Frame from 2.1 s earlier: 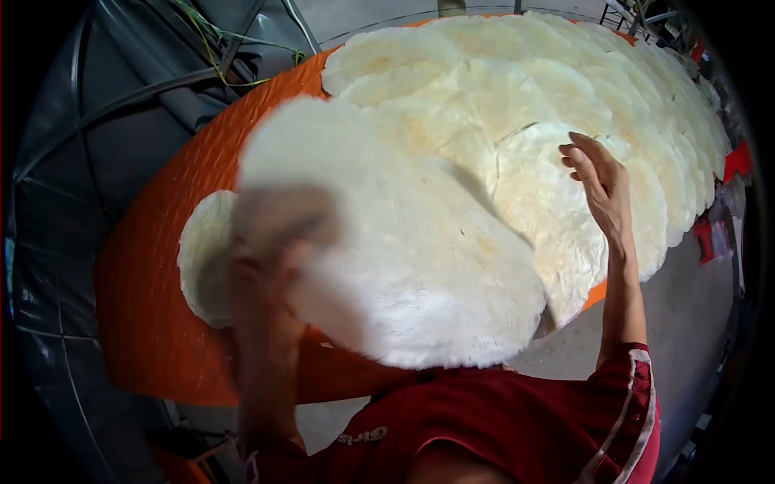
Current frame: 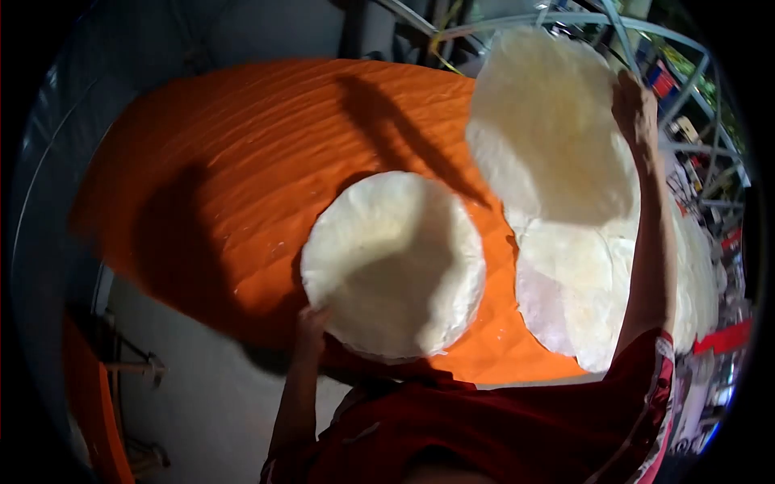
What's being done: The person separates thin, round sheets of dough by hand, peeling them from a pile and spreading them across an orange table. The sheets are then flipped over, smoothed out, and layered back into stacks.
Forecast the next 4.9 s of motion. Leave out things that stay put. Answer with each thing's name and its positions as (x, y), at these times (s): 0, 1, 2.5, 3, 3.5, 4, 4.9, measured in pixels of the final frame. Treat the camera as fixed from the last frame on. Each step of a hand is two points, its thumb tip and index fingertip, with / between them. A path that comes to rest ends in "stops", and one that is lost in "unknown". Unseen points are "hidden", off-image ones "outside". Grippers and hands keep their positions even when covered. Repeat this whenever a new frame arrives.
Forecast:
round white dough sheet: (392, 266) hidden (362, 250) stops
round white dough sheet: hidden (398, 263) (475, 254) (476, 255) (454, 223) (403, 157) (399, 157)
round white dough sheet: hidden hidden hidden hidden (619, 254) (448, 137) (476, 104)
left hand: (325, 308)/(328, 305) (350, 279)/(354, 258) (425, 244)/(424, 239) (437, 245)/(438, 240) (402, 168)/(404, 168) (373, 117)/(360, 90) (477, 53)/(476, 58)
right hand: (617, 90)/(618, 91) (359, 293)/(366, 266) (433, 276)/(443, 244) (463, 262)/(467, 242) (665, 191)/(660, 185) (480, 161)/(484, 135) (603, 315)/(602, 312)

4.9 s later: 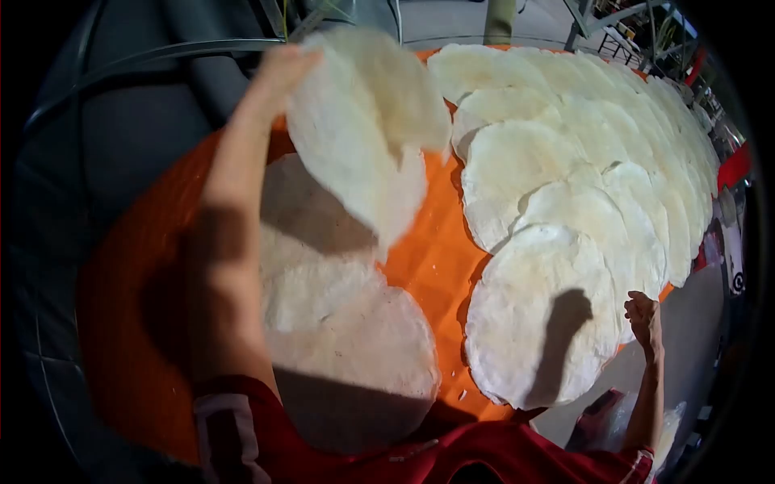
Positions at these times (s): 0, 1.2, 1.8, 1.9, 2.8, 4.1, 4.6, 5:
round white dough sheet: (363, 131) (336, 136) stops
round white dough sheet: hidden (494, 370) (520, 356) (523, 355) (457, 395) stops
round white dough sheet: (541, 315) (546, 313) (544, 304) (556, 297) (403, 273) stops
round white dough sheet: hidden hidden hidden hidden (587, 278) (597, 277) (496, 297) (270, 356)
left hand: (318, 60)/(323, 68) (489, 351)/(476, 334) (520, 378)/(516, 369) (507, 386)/(503, 374) (360, 445)/(337, 439) (576, 323)/(572, 321) (426, 358)/(429, 356) (228, 404)/(217, 404)
right hand: (632, 306)/(631, 298) (522, 397)/(522, 383) (579, 343)/(573, 340) (627, 296)/(618, 295) (568, 311)/(565, 276) (635, 356)/(637, 346) (666, 289)/(665, 288) (605, 297)/(605, 286)

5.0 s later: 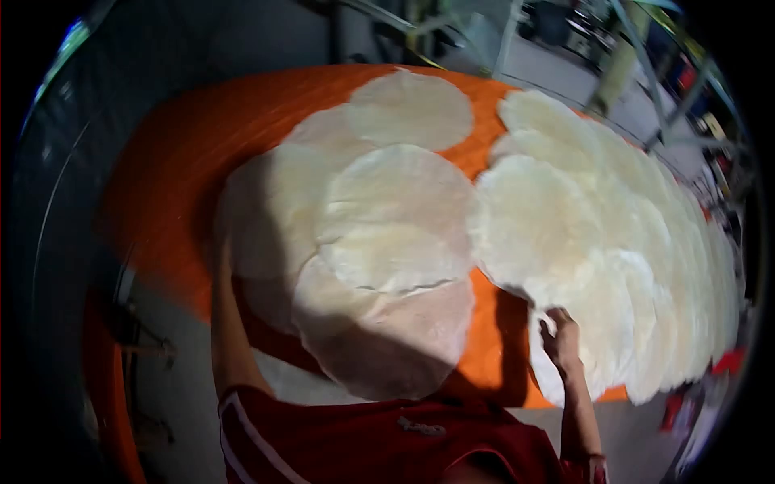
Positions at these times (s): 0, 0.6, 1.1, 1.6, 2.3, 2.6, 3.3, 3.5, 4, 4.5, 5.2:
round white dough sheet: hidden hidden hidden hidden hidden hidden (503, 320) (526, 328) (523, 290) (496, 323) (462, 331)
round white dough sheet: (539, 224) (568, 213) (599, 291) (593, 298) (588, 298) (585, 296) (568, 294) (588, 292) (645, 277) (626, 133) (501, 211)
left hand: (219, 233)/(211, 232) (471, 309)/(473, 298) (556, 322)/(552, 302) (547, 333)/(552, 305) (557, 351)/(551, 316) (555, 356)/(550, 337) (530, 333)/(527, 327) (514, 338)/(514, 328) (485, 339)/(481, 338) (466, 335)/(442, 308) (386, 314)/(375, 312)
right hand: (546, 323)/(550, 312) (553, 260)/(553, 255) (572, 360)/(564, 332) (570, 350)/(564, 321) (559, 359)/(560, 334) (563, 357)/(565, 351) (547, 339)/(549, 330) (606, 285)/(605, 287) (701, 220)/(696, 221) (606, 161)/(600, 153) (521, 254)/(516, 231)

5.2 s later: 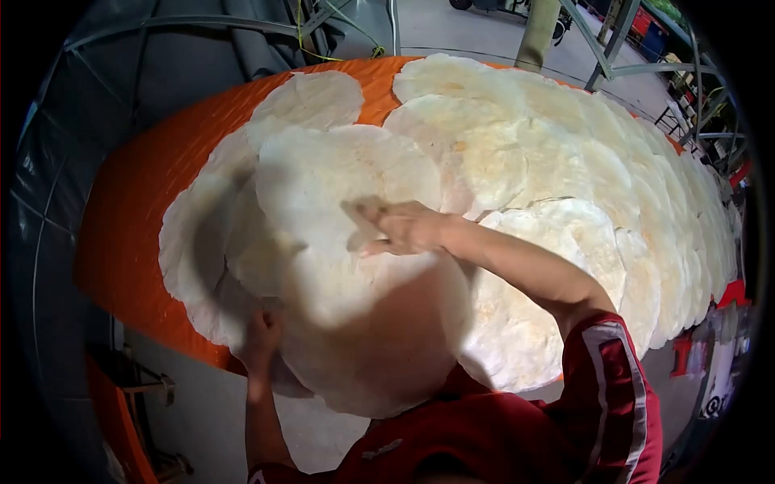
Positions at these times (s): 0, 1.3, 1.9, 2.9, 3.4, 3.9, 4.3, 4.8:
round white dough sheet: hidden (483, 152) (411, 190) (411, 190) (411, 190) hidden hidden hidden
round white dough sheet: hidden hidden hidden hidden (533, 361) (449, 302) (441, 314) (475, 331)
round white dough sheet: hidden hidden (515, 292) (591, 303) (576, 297) (658, 222) (494, 154) (472, 219)
left hand: (277, 314)/(269, 314) (407, 94)/(411, 93) (437, 306)/(439, 299) (558, 364)/(557, 347) (537, 352)/(537, 343) (374, 331)/(372, 330) (352, 365)/(336, 359) (491, 356)/(489, 350)
right hand: (367, 235)/(368, 210) (575, 281)/(578, 268) (550, 295)/(573, 264) (590, 384)/(588, 333) (559, 365)/(560, 352) (698, 182)/(697, 182) (541, 234)/(534, 209) (615, 281)/(621, 276)

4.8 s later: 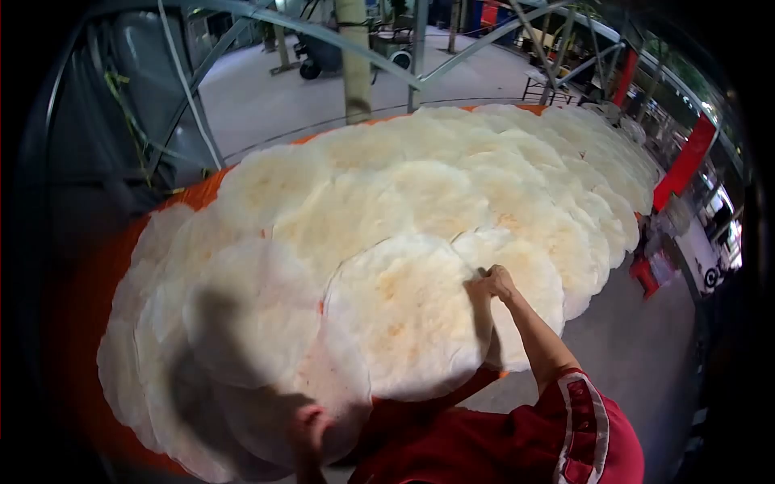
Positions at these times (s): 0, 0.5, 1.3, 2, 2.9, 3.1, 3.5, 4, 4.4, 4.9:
round white dough sheet: hidden hidden (430, 317) (439, 310) (329, 384) (338, 383) stops
round white dough sheet: (406, 315) (477, 297) (482, 274) (534, 221) (268, 272) (258, 253) stops
round white dough sheet: hidden hidden hidden hidden hidden hidden hidden hidden (333, 227) (245, 215)
round white dough sheet: hidden hidden hidden (271, 181) (271, 181) (271, 181) (273, 166) (346, 205) (350, 199) (213, 151)
left hand: (321, 417)/(318, 413) (430, 370)/(427, 358) (461, 329)/(461, 325) (391, 349)/(388, 354) (331, 353)/(303, 328) (338, 347)/(312, 325) (335, 334)/(309, 314) (329, 242)/(323, 229) (321, 223)/(318, 217) (227, 271)/(213, 277)
right hand: (475, 287)/(483, 277) (513, 278)/(516, 273) (447, 320)/(451, 309) (555, 167)/(555, 169) (337, 229)/(334, 230) (324, 199)/(324, 204) (295, 157)/(293, 156) (360, 235)/(358, 224) (367, 207)/(370, 205) (246, 143)/(233, 138)

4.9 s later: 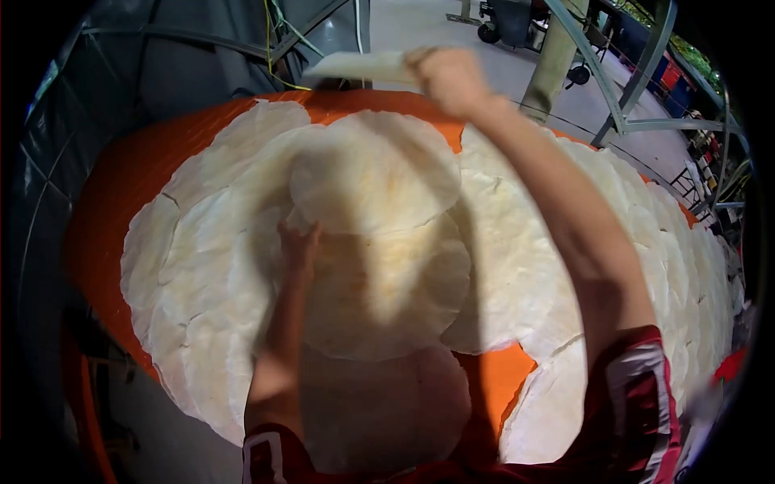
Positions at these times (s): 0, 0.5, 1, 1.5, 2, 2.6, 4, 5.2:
round white dough sheet: (375, 173) (400, 198) hidden hidden hidden hidden hidden hidden
round white dough sheet: (369, 68) (355, 139) hidden hidden hidden hidden hidden hidden
round white dough sheet: hidden hidden hidden (522, 352) (530, 357) (442, 353) stops
round white dough sheet: hidden (507, 266) (530, 301) (573, 338) (605, 317) (540, 193) (458, 241) (458, 241)
round white dough sheet: hidden hidden hidden hidden hidden hidden (622, 291) (604, 260)
left hand: (315, 226)/(295, 221) (344, 359)/(344, 349) (482, 400)/(496, 395) (529, 374)/(524, 362) (496, 357)/(493, 363) (305, 338)/(289, 314) (613, 253)/(611, 239) (589, 244)/(585, 233)
right hand: (428, 84)/(410, 65) (549, 298)/(569, 286) (591, 327)/(593, 320) (550, 396)/(552, 383) (656, 319)/(656, 322) (574, 218)/(568, 191) (588, 403)/(577, 404) (603, 334)/(596, 338)

